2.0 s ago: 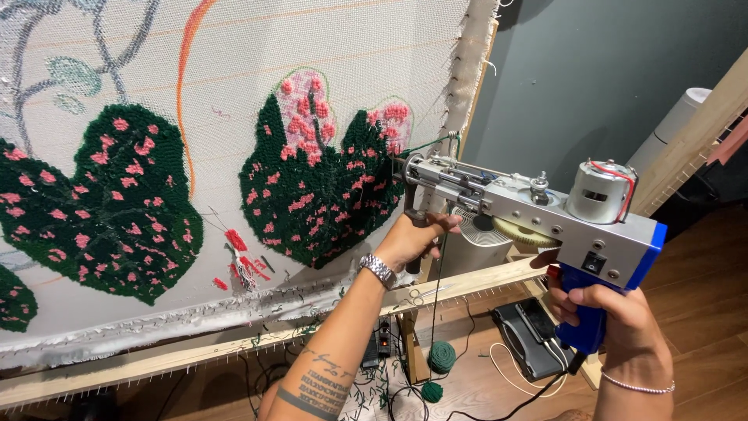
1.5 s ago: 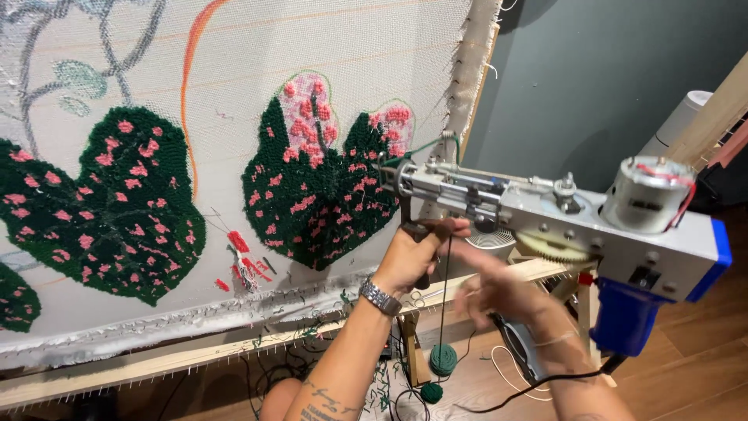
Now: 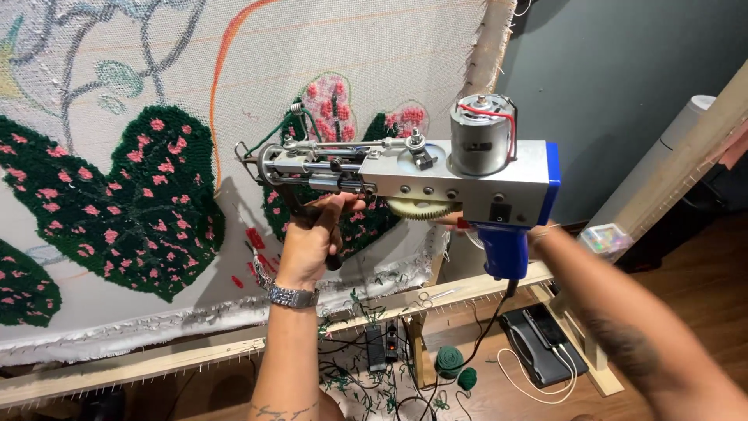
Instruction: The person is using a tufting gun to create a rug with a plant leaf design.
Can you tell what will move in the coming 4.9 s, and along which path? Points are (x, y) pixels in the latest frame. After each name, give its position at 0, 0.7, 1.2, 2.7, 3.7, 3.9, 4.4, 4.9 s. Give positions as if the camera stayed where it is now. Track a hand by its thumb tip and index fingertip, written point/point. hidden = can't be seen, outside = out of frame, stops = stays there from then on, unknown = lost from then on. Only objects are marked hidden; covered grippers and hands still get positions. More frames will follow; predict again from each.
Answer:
silver and blue tufting gun: (438, 181) (405, 181) (506, 202) (573, 229) (548, 232) (551, 228) (561, 221) (570, 222)
left hand: (336, 198)/(354, 198) (312, 207)/(327, 205) (399, 214)/(407, 212) (469, 221)/(463, 233) (453, 207)/(454, 202) (453, 206)/(454, 200) (455, 199)/(457, 195) (459, 202)/(464, 195)
right hand: (460, 201)/(445, 199) (436, 210)/(413, 217) (522, 247)/(517, 246) (582, 280)/(577, 270) (553, 281)/(551, 263) (556, 279)/(553, 265) (563, 274)/(557, 263) (575, 276)/(574, 269)

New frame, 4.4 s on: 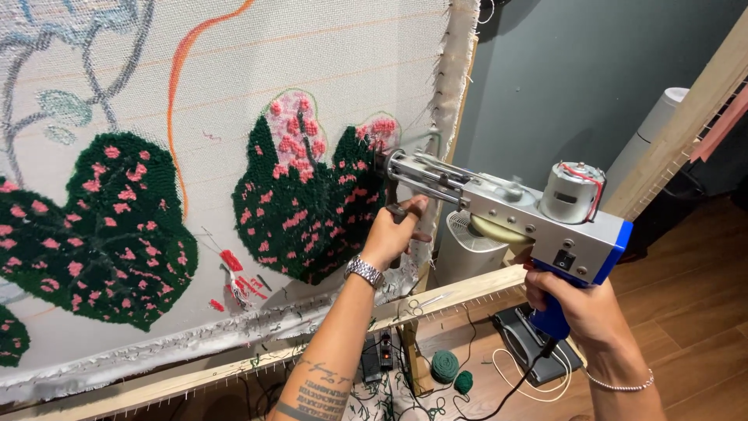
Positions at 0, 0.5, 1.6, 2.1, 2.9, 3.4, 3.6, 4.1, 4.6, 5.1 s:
silver and blue tufting gun: (527, 219) (535, 219) (570, 218) (541, 224) (530, 224) (517, 224) (511, 226) (518, 222) (535, 224) (568, 230)
left hand: (422, 204)/(425, 199) (426, 207)/(432, 199) (441, 210)/(450, 208) (433, 233)/(440, 235) (435, 233)/(431, 239) (433, 221)/(429, 221) (428, 218)/(427, 214) (423, 216)/(427, 202) (437, 210)/(435, 197) (452, 223)/(461, 216)
right hand: (531, 274)/(526, 263) (544, 275)/(542, 267) (574, 274)/(569, 265) (553, 282)/(552, 266) (543, 280)/(537, 264) (527, 278)/(522, 261) (520, 280)/(514, 266) (524, 277)/(520, 263) (540, 279)/(536, 263) (583, 292)/(581, 273)

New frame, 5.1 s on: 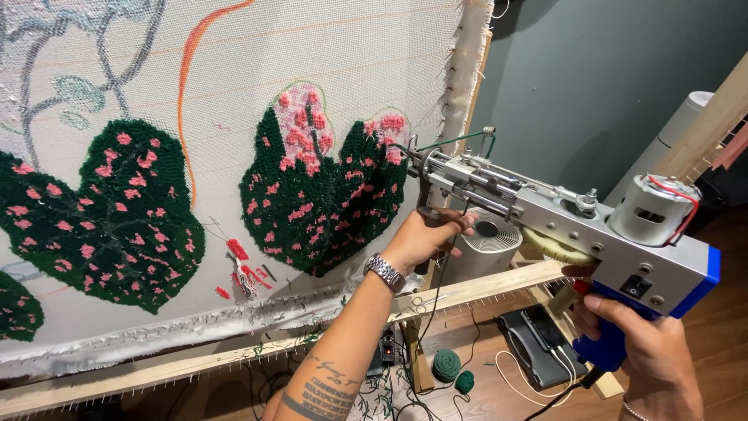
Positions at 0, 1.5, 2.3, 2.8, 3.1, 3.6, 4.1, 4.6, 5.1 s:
silver and blue tufting gun: (581, 235) (580, 227) (559, 222) (551, 218) (541, 219) (539, 218) (566, 226) (584, 229) (578, 231)
left hand: (460, 223)/(471, 216) (457, 219)/(468, 219) (451, 233)/(453, 233) (455, 227)/(444, 231) (452, 220)/(444, 228) (449, 215)/(445, 207) (462, 223)/(463, 207) (461, 212)/(468, 210) (458, 227)/(464, 232)
right hand: (594, 299)/(594, 280) (593, 286)/(589, 274) (576, 284)/(569, 277) (567, 280)/(560, 272) (554, 280)/(545, 263) (550, 278)/(540, 262) (583, 291)/(579, 276) (602, 297)/(586, 275) (598, 298)/(582, 282)

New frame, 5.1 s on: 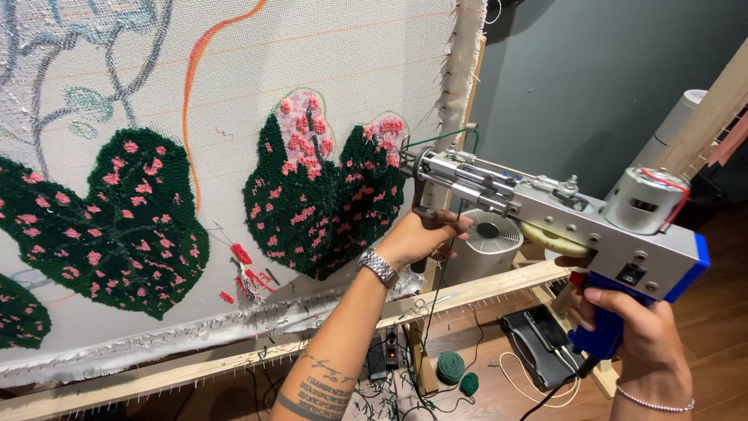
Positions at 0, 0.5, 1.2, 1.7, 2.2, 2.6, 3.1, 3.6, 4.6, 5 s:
silver and blue tufting gun: (575, 230) (557, 227) (541, 219) (533, 215) (542, 215) (566, 225) (580, 227) (589, 233) (572, 234) (561, 231)
left hand: (457, 228)/(464, 232) (445, 237)/(443, 239) (455, 225)/(444, 236) (448, 217)/(441, 220) (453, 216)/(444, 204) (457, 213)/(467, 210) (455, 220)/(466, 219) (388, 165)/(380, 162) (391, 176)/(384, 177) (439, 219)/(449, 205)
right hand: (595, 295)/(580, 280) (576, 289)/(575, 273) (555, 283)/(554, 274) (541, 278)/(533, 265) (549, 277)/(537, 259) (585, 289)/(577, 274) (594, 290)/(576, 267) (607, 298)/(602, 279) (594, 301)/(586, 284) (584, 295)/(573, 269)

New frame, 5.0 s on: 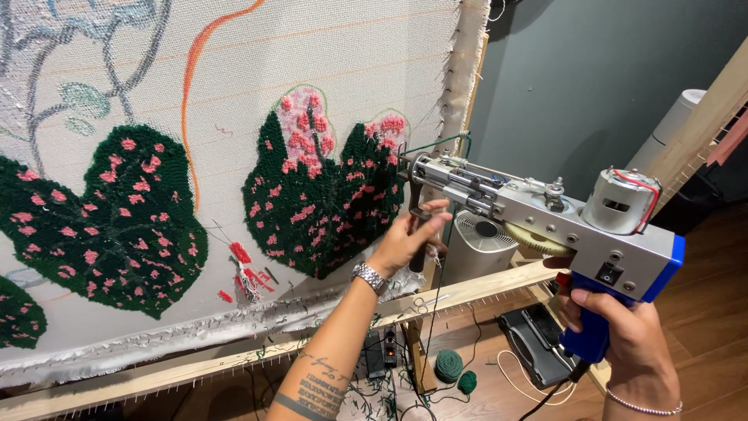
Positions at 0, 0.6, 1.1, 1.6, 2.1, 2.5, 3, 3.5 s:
silver and blue tufting gun: (559, 230) (549, 227) (531, 225) (525, 224) (514, 226) (516, 224) (542, 229) (579, 235)
left hand: (436, 219)/(446, 205) (451, 224)/(458, 228) (443, 213)/(447, 214) (440, 223)/(433, 227) (421, 217)/(426, 212) (421, 212)/(426, 208) (440, 217)/(440, 203) (460, 223)/(471, 218)
right hand: (581, 295)/(570, 269) (567, 290)/(555, 265) (545, 285)/(544, 275) (534, 286)/(528, 267) (525, 286)/(523, 265) (527, 286)/(519, 269) (554, 291)/(551, 275) (602, 302)/(591, 270)

